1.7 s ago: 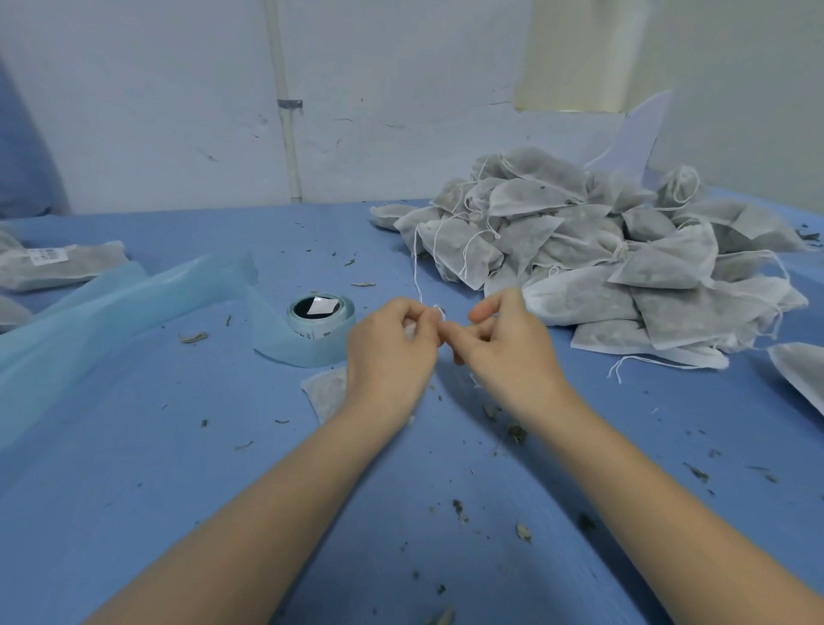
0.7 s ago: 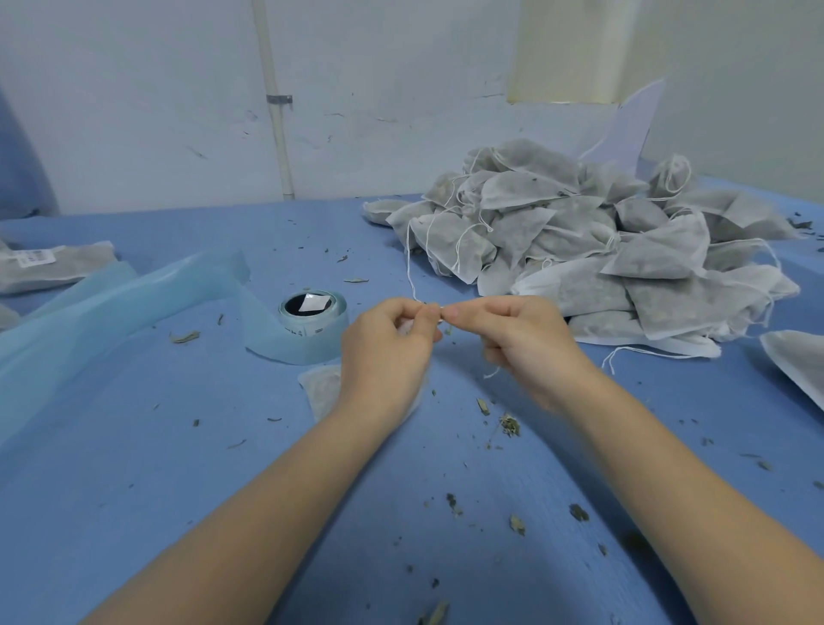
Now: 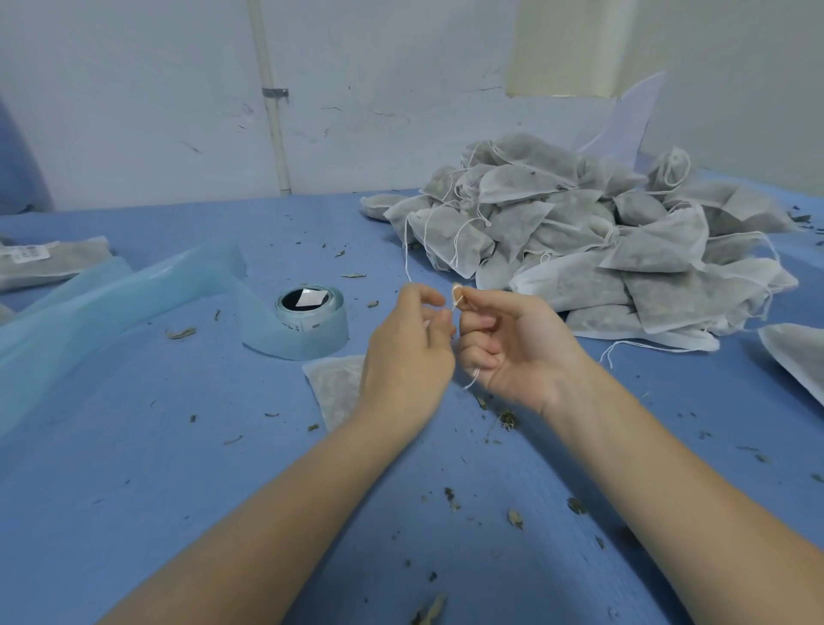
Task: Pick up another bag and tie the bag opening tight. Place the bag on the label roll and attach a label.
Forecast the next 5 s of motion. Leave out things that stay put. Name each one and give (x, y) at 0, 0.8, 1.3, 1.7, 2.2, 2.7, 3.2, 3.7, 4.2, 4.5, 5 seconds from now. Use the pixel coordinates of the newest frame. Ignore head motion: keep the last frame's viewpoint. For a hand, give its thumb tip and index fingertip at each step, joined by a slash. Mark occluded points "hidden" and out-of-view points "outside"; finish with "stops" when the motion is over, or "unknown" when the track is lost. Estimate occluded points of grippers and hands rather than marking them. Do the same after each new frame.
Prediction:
white drawstring herb bag: (350, 381) (396, 368) (456, 393) (481, 331) (445, 319) (280, 248) (260, 252) (281, 274) (285, 274) (285, 274) (288, 254)
label roll with blue backing: (310, 313) (310, 313) (310, 313) (310, 313) (310, 313) (310, 313) (296, 313) (317, 324) (318, 328) (312, 330) (314, 319)
white barcode label: hidden hidden hidden hidden hidden hidden hidden (331, 326) (335, 325) (324, 333) (295, 303)
left hand: (445, 308)/(447, 299) (438, 278)/(444, 279) (419, 269)/(420, 270) (457, 304)/(466, 312) (438, 295)/(445, 301) (257, 229)/(268, 238) (242, 233)/(252, 242) (256, 246)/(255, 262) (252, 247)/(252, 262) (252, 249)/(253, 264) (282, 233)/(279, 248)
right hand: (458, 296)/(459, 301) (447, 284)/(440, 289) (452, 275)/(455, 282) (516, 250)/(513, 253) (441, 301)/(446, 303) (359, 328)/(367, 283) (292, 343)/(300, 291) (306, 348)/(338, 293) (328, 328)/(338, 318) (325, 332)/(341, 339) (302, 305)/(314, 296)

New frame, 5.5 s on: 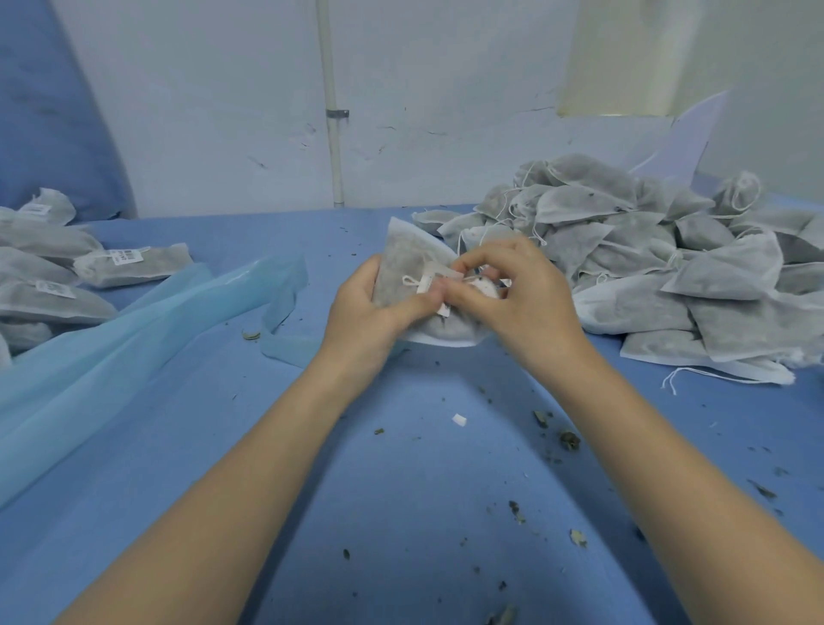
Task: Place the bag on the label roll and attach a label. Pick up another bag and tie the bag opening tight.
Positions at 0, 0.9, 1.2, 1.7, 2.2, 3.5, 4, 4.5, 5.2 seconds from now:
white drawstring herb bag: (431, 286) (409, 288) (96, 146) hidden hidden hidden hidden hidden hidden
white drawstring herb bag: (627, 305) (627, 305) (627, 305) (627, 305) (586, 305) (527, 309) (480, 365) (475, 396) (464, 409)
white barcode label: (435, 289) (407, 283) (108, 137) hidden hidden hidden hidden hidden hidden
left hand: (442, 290)/(428, 275) (393, 255)/(390, 275) (332, 222)/(279, 263) (441, 240)/(478, 279) (581, 310)/(592, 286) (583, 311)/(548, 288) (530, 318)/(541, 281) (565, 296)/(551, 305) (540, 313)/(555, 309)
right hand: (428, 285)/(447, 262) (420, 292)/(470, 256) (257, 174)/(255, 208) (427, 213)/(414, 246) (629, 273)/(618, 270) (581, 303)/(564, 291) (571, 306)/(550, 304) (568, 310)/(562, 318) (597, 320)/(584, 293)

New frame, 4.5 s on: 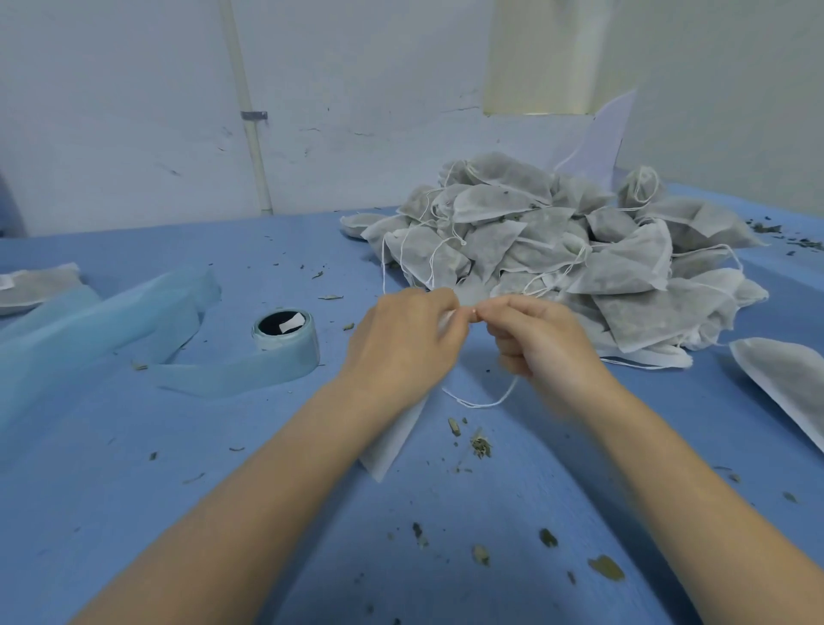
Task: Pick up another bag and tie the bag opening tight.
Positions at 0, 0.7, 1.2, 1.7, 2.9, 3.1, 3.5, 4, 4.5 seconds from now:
white drawstring herb bag: (402, 406) (390, 423) (399, 419) (398, 421) (383, 426) (361, 418) (350, 413) (431, 420) (489, 406)
left hand: (469, 299)/(461, 309) (447, 318)/(459, 314) (466, 306)/(470, 318) (437, 306)/(453, 328) (436, 310)/(447, 330) (448, 317)/(457, 307) (449, 321)/(439, 327) (455, 292)/(466, 308) (447, 288)/(429, 299)
right hand: (476, 312)/(467, 322) (500, 321)/(485, 295) (463, 333)/(431, 281) (461, 340)/(461, 312) (461, 325)/(453, 329) (471, 320)/(462, 323) (461, 323)/(452, 334) (464, 301)/(459, 312) (503, 284)/(504, 283)

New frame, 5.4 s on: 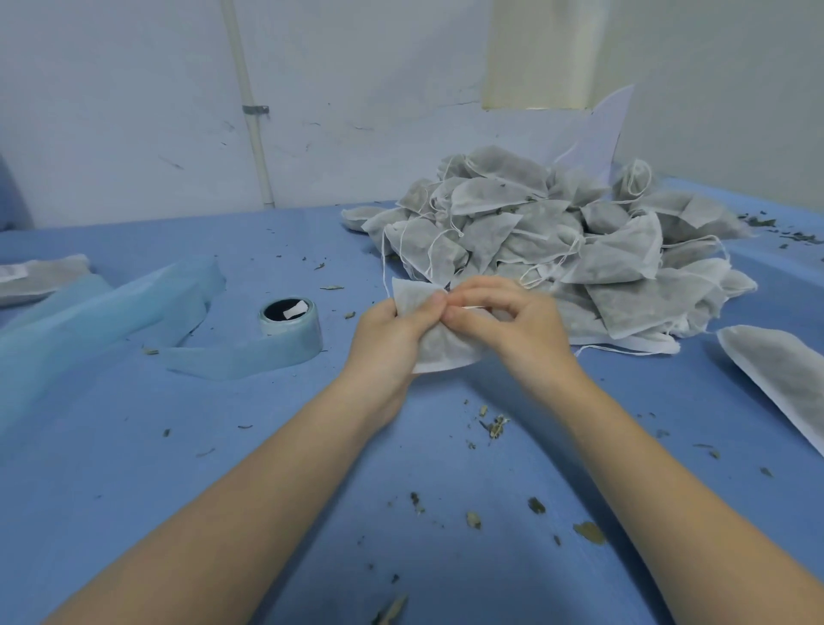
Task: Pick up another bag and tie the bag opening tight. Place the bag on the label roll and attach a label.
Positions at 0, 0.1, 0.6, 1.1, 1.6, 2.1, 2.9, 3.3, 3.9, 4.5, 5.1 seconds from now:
white drawstring herb bag: (440, 332) (417, 328) (254, 260) (280, 281) (285, 283) (284, 285) (292, 285) (292, 286) (292, 288) (350, 288) (359, 295)
label roll with blue backing: (288, 323) (288, 323) (288, 323) (282, 333) (285, 336) (283, 338) (285, 340) (286, 341) (282, 329) stops
white barcode label: hidden hidden hidden hidden hidden (307, 338) (312, 338) (311, 339) (294, 364) (354, 287) (362, 290)
left hand: (441, 298)/(450, 306) (415, 293)/(429, 303) (212, 229)/(219, 247) (246, 250)/(254, 265) (247, 252)/(251, 268) (250, 253)/(254, 270) (251, 252)/(249, 270) (253, 252)/(248, 270) (255, 253)/(250, 267) (347, 256)/(353, 263) (375, 313)/(368, 275)
right hand: (440, 313)/(444, 302) (415, 311)/(416, 301) (326, 344)/(327, 304) (286, 352)/(298, 320) (301, 341)/(299, 321) (316, 337)/(313, 320) (312, 329)/(317, 320) (313, 328)/(321, 328) (298, 364)/(303, 359) (354, 279)/(360, 278) (359, 259)/(365, 263)

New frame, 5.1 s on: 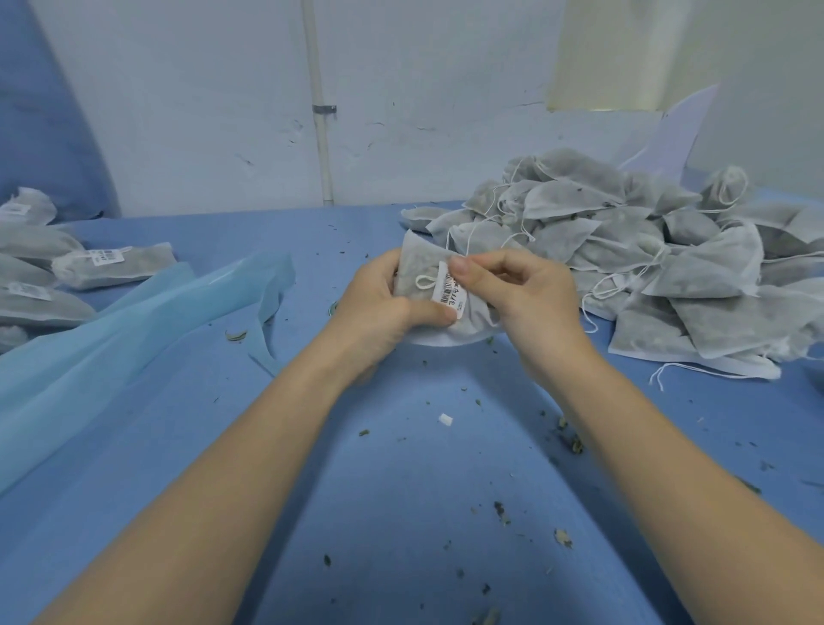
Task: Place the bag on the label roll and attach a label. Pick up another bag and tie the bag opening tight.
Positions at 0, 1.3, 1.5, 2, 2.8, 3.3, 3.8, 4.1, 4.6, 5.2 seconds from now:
white drawstring herb bag: (599, 291) (599, 291) (596, 292) (590, 294) (569, 356) (520, 279) (521, 341) (513, 339) (405, 362) (459, 369)
left hand: (461, 315)/(453, 276) (462, 220)/(506, 282) (559, 277)/(586, 311) (600, 302)/(585, 322) (592, 357)/(607, 365) (553, 327)/(544, 316) (547, 344)/(531, 314) (560, 335)/(558, 281) (530, 295)/(537, 317) (506, 272)/(508, 279)
right hand: (448, 260)/(454, 265) (459, 206)/(418, 232) (581, 232)/(545, 253) (663, 278)/(633, 283) (596, 292)/(576, 298) (588, 249)/(530, 321) (560, 268)/(551, 341) (552, 272)/(539, 303) (571, 284)/(570, 312) (591, 265)/(549, 271)

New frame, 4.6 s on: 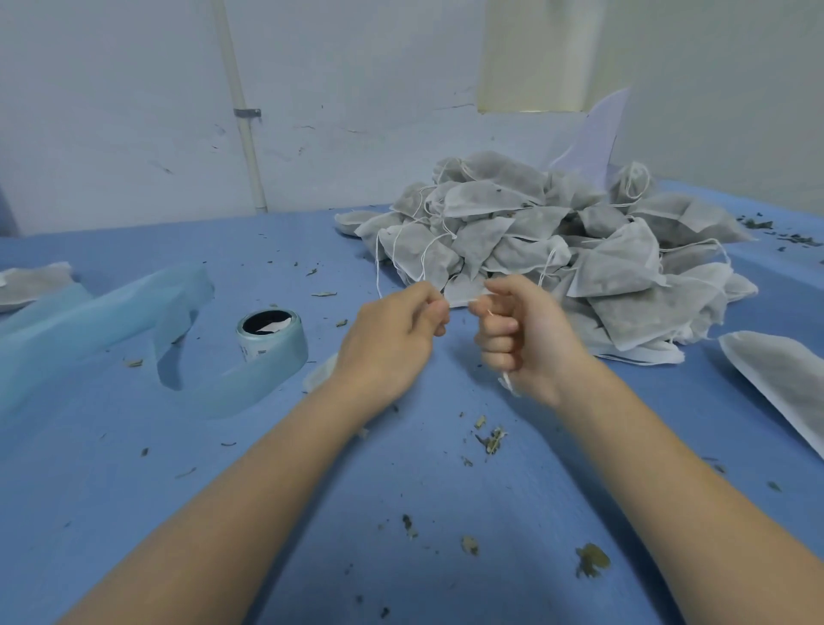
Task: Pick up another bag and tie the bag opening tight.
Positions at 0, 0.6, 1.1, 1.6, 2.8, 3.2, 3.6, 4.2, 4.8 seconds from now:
white drawstring herb bag: (328, 374) (383, 378) (327, 359) (383, 394) (384, 395) (324, 391) (325, 391) (381, 373) (435, 408)
left hand: (442, 297)/(449, 319) (414, 276)/(415, 282) (455, 292)/(451, 296) (439, 309)/(443, 314) (431, 312)/(445, 325) (428, 306)/(436, 316) (425, 302)/(438, 318) (443, 292)/(441, 291) (431, 278)/(444, 297)
right hand: (482, 283)/(480, 312) (498, 264)/(458, 271) (448, 287)/(435, 315) (467, 301)/(460, 298) (431, 318)/(435, 335) (437, 315)/(432, 324) (444, 311)/(440, 317) (451, 302)/(451, 307) (446, 287)/(444, 299)

